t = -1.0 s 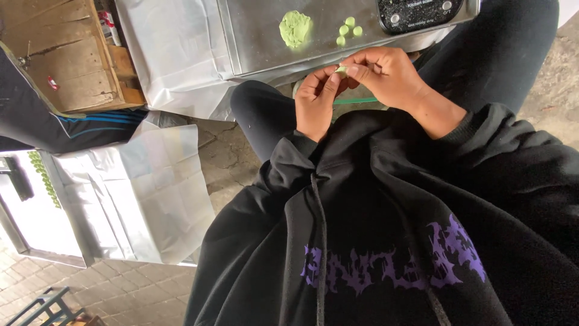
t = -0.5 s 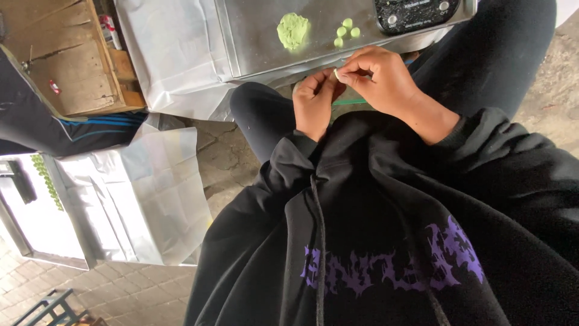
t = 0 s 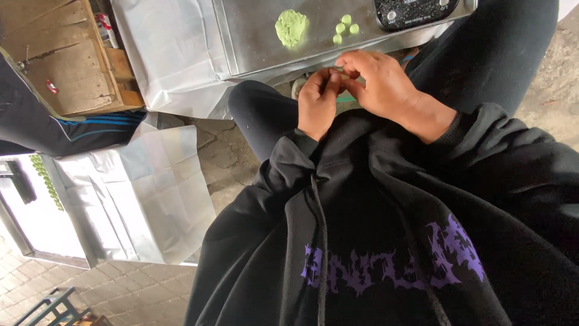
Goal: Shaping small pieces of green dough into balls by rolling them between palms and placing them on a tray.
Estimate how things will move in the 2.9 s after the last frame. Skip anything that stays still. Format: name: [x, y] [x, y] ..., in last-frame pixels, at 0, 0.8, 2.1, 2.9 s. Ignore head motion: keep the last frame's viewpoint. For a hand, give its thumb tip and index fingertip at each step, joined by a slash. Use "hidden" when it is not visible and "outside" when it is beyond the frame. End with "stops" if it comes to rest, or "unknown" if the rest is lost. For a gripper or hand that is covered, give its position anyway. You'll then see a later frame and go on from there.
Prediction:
small piece of green dough: [338, 71] [337, 77] [306, 69] [325, 82]
left hand: [336, 74]/[343, 75] [329, 78]/[341, 81] [309, 73]/[308, 75] [322, 87]/[322, 79]
right hand: [341, 79]/[341, 63] [338, 92]/[335, 63] [325, 52]/[323, 54] [325, 82]/[323, 77]

